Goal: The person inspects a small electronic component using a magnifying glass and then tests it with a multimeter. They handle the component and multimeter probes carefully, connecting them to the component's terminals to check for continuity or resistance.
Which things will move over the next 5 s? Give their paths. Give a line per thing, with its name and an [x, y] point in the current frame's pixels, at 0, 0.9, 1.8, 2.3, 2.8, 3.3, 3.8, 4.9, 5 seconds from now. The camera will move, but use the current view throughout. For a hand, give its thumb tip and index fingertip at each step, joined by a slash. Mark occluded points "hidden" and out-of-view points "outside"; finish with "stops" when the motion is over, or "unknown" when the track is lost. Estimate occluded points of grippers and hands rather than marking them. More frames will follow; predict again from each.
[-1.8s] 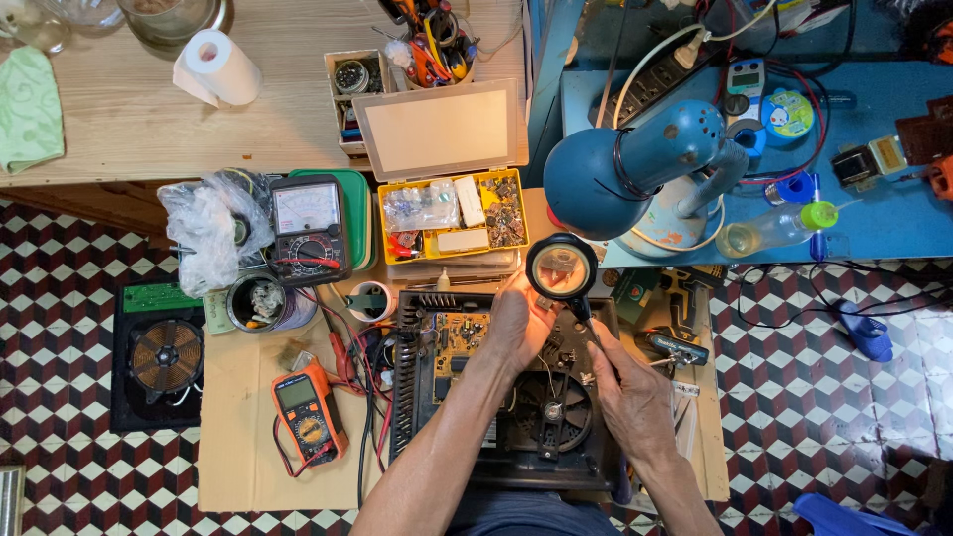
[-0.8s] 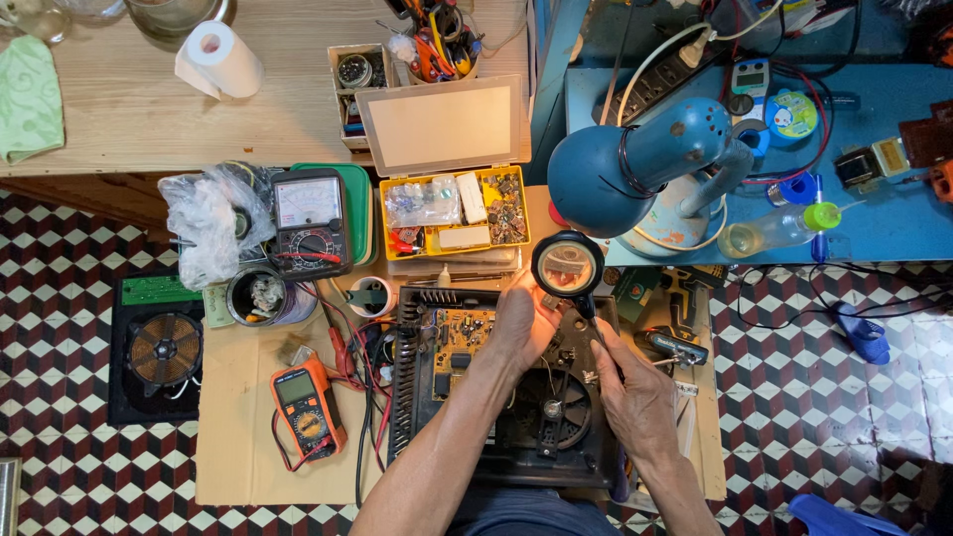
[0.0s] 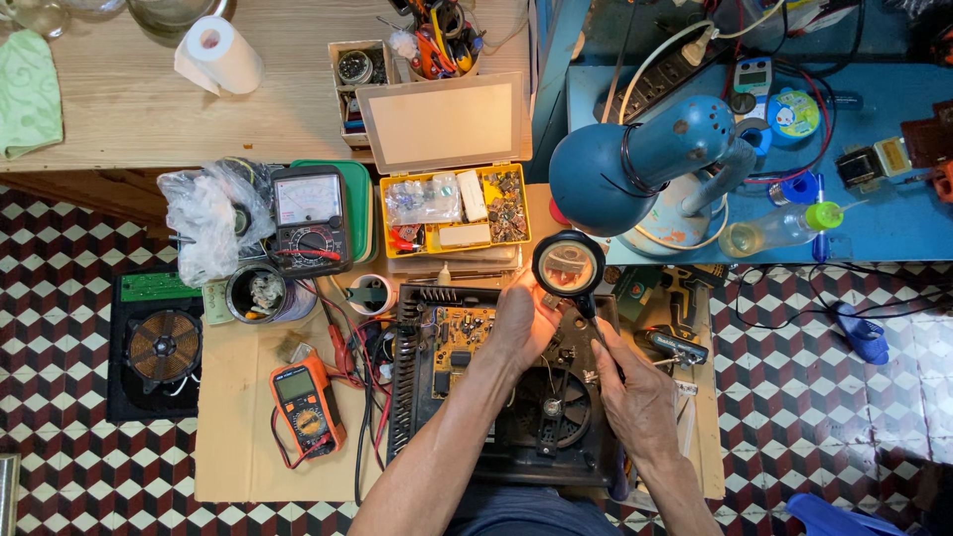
black-rimmed magnifying glass on a stand: [573, 278] [570, 279] [571, 281] [572, 285] [573, 285] [639, 304] [686, 319] [639, 308] [637, 308]
small black electronic component with pins: [563, 274] [560, 274] [562, 274] [565, 271] [564, 273] [559, 284] [574, 311] hidden hidden
left hand: [541, 263]/[560, 251] [543, 272]/[560, 256] [544, 273]/[558, 256] [541, 264]/[558, 254] [541, 263]/[560, 254] [565, 292]/[556, 266] [585, 320]/[581, 301] [547, 291]/[549, 266] [541, 286]/[542, 271]
right hand: [596, 350]/[598, 320] [593, 352]/[595, 321] [593, 353]/[594, 321] [596, 357]/[598, 327] [595, 355]/[596, 323] [634, 379]/[641, 353] [670, 398]/[677, 371] [636, 391]/[644, 366] [634, 391]/[641, 366]

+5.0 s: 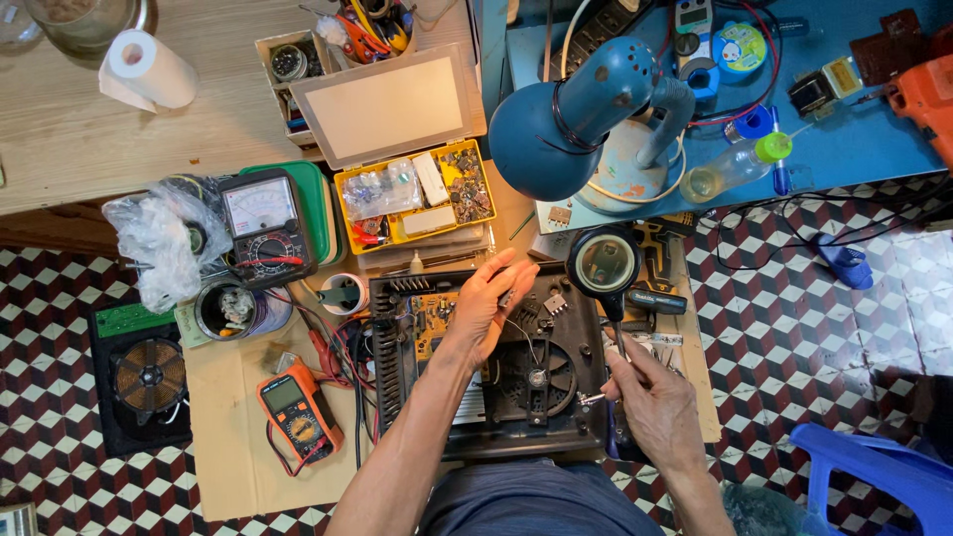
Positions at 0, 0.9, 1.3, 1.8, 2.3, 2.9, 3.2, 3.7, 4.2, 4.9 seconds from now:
black-rimmed magnifying glass on a stand: [608, 278] [605, 280] [610, 260] [581, 255] [541, 267] stops
small black electronic component with pins: hidden [531, 282] [527, 252] [529, 246] [530, 256] stops
left hand: [511, 270]/[512, 255] [525, 269]/[530, 266] [529, 263]/[527, 239] [522, 254]/[520, 234] [526, 253]/[524, 236] [526, 254]/[524, 241] [527, 258]/[526, 244] stops
right hand: [613, 361]/[619, 335] [613, 360]/[618, 337] [618, 345]/[618, 319] [599, 332]/[596, 308] [582, 333]/[580, 304] stops

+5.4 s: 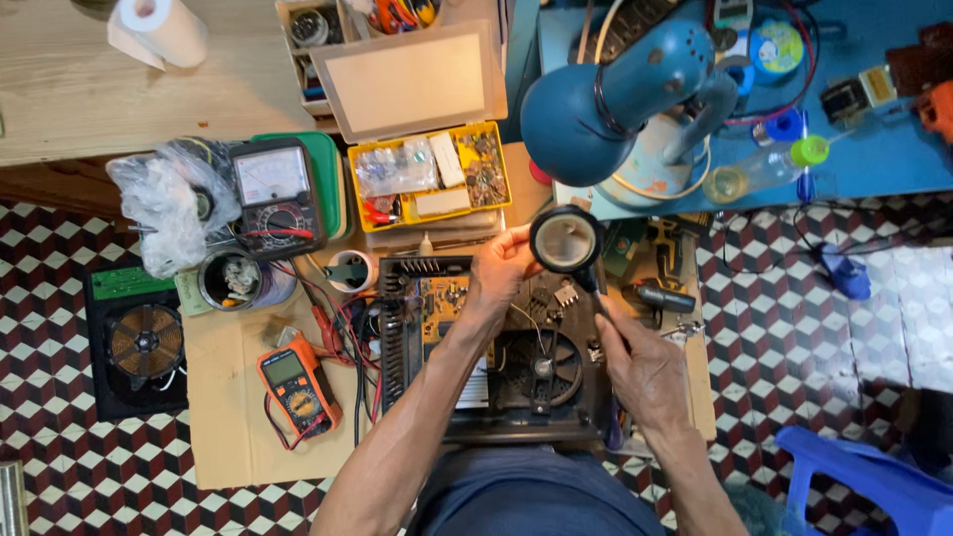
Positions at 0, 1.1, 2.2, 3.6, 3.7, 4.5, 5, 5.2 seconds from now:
black-rimmed magnifying glass on a stand: [572, 253] [703, 280] outside [898, 129] stops
small black electronic component with pins: hidden [522, 303] [511, 260] [563, 299] [563, 301] [570, 315] [569, 316] [561, 318]
left hand: [541, 242]/[545, 231] [526, 304]/[524, 287] [514, 272]/[501, 256] [553, 311]/[556, 297] [554, 314]/[557, 299] [561, 324]/[562, 313] [560, 327]/[558, 315] [544, 314]/[558, 303]
right hand: [605, 326]/[604, 299] [696, 369]/[698, 341] outside [580, 305]/[572, 293] [581, 307]/[574, 294] [584, 321]/[585, 314] [582, 324]/[584, 317] [578, 314]/[579, 309]

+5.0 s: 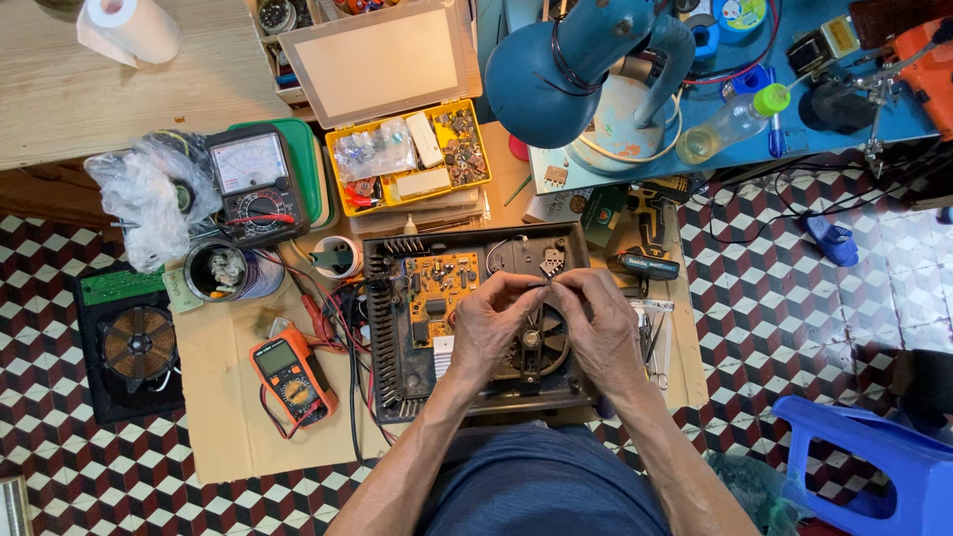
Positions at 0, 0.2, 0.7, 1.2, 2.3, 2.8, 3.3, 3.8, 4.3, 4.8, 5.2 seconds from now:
small black electronic component with pins: [548, 284] [541, 289] [535, 300] [527, 332] [501, 387] [482, 397] [477, 382] [481, 388] [480, 390] [489, 385] [494, 375]
left hand: [540, 297]/[538, 287] [524, 286]/[538, 276] [514, 293]/[532, 284] [514, 331]/[531, 326] [485, 385]/[497, 372] [466, 401]/[473, 385] [465, 391]/[466, 381] [468, 389]/[474, 373] [459, 391]/[468, 379] [476, 389]/[483, 383] [477, 378]/[488, 369]
right hand: [561, 290]/[562, 284] [557, 282]/[558, 278] [554, 293]/[553, 296] [543, 323]/[539, 325] [516, 383]/[511, 381] [497, 393]/[493, 396] [499, 371]/[489, 366] [496, 381]/[485, 380] [494, 389]/[484, 377] [502, 378]/[498, 377] [512, 367]/[499, 366]

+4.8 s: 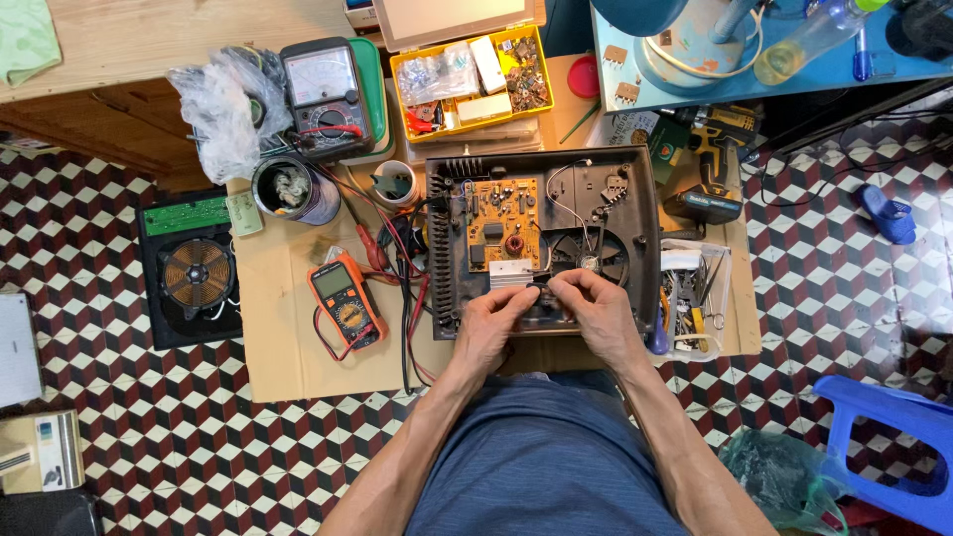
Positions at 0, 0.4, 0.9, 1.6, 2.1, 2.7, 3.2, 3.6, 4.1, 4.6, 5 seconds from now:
small black electronic component with pins: [543, 293] [548, 284] [545, 297] [541, 296] [536, 285] [539, 275] [544, 264] [544, 260] [555, 249] [570, 195] [580, 188]
left hand: [531, 295]/[535, 295] [532, 284]/[541, 282] [534, 300]/[540, 296] [535, 301]/[535, 298] [529, 293]/[529, 285] [529, 284]/[529, 274] [534, 269]/[536, 260] [536, 268]/[537, 259] [543, 254]/[544, 247] [567, 191]/[563, 188] [573, 190]/[567, 185]
right hand: [558, 284]/[552, 286] [568, 274]/[553, 276] [549, 296]/[545, 299] [548, 294]/[550, 294] [542, 287]/[546, 283] [550, 279]/[547, 272] [562, 258]/[553, 256] [556, 261]/[556, 255] [570, 251]/[568, 248] [598, 189]/[624, 188] [596, 192]/[619, 184]

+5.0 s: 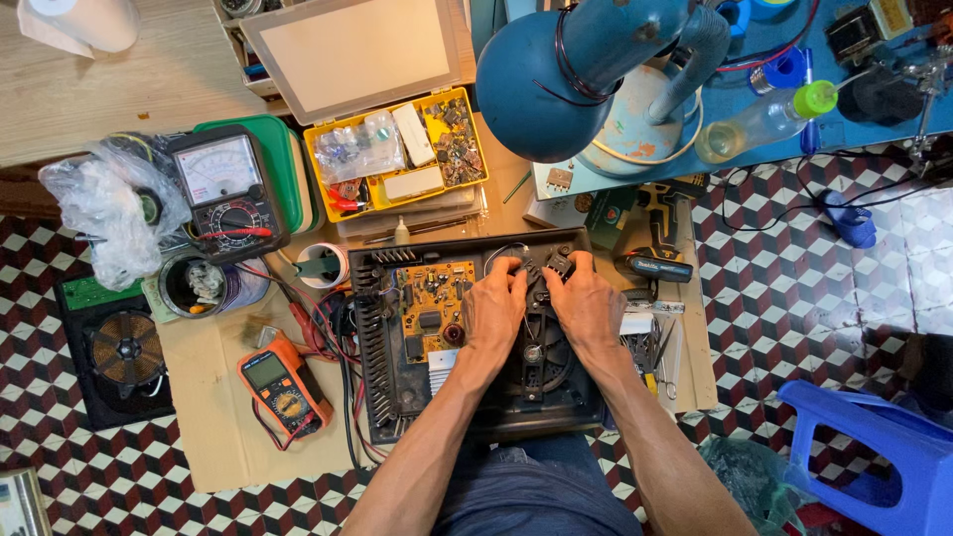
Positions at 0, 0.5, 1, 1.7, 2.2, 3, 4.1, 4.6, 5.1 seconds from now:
small black electronic component with pins: [560, 264] [537, 265] [536, 258] [534, 261] [531, 260] [529, 263] [538, 273] [534, 278] [562, 269]
left hand: [521, 274]/[515, 264] [523, 264]/[532, 249] [521, 261]/[527, 246] [519, 260]/[527, 246] [516, 261]/[524, 246] [512, 264]/[523, 249] [519, 267]/[533, 269] [516, 268]/[530, 264] [449, 276]/[451, 270]
right hand: [546, 273]/[572, 262] [530, 287]/[541, 247] [528, 281]/[545, 244] [540, 279]/[546, 249] [539, 282]/[543, 252] [544, 277]/[540, 253] [556, 265]/[544, 271] [557, 270]/[542, 273] [534, 327]/[520, 320]

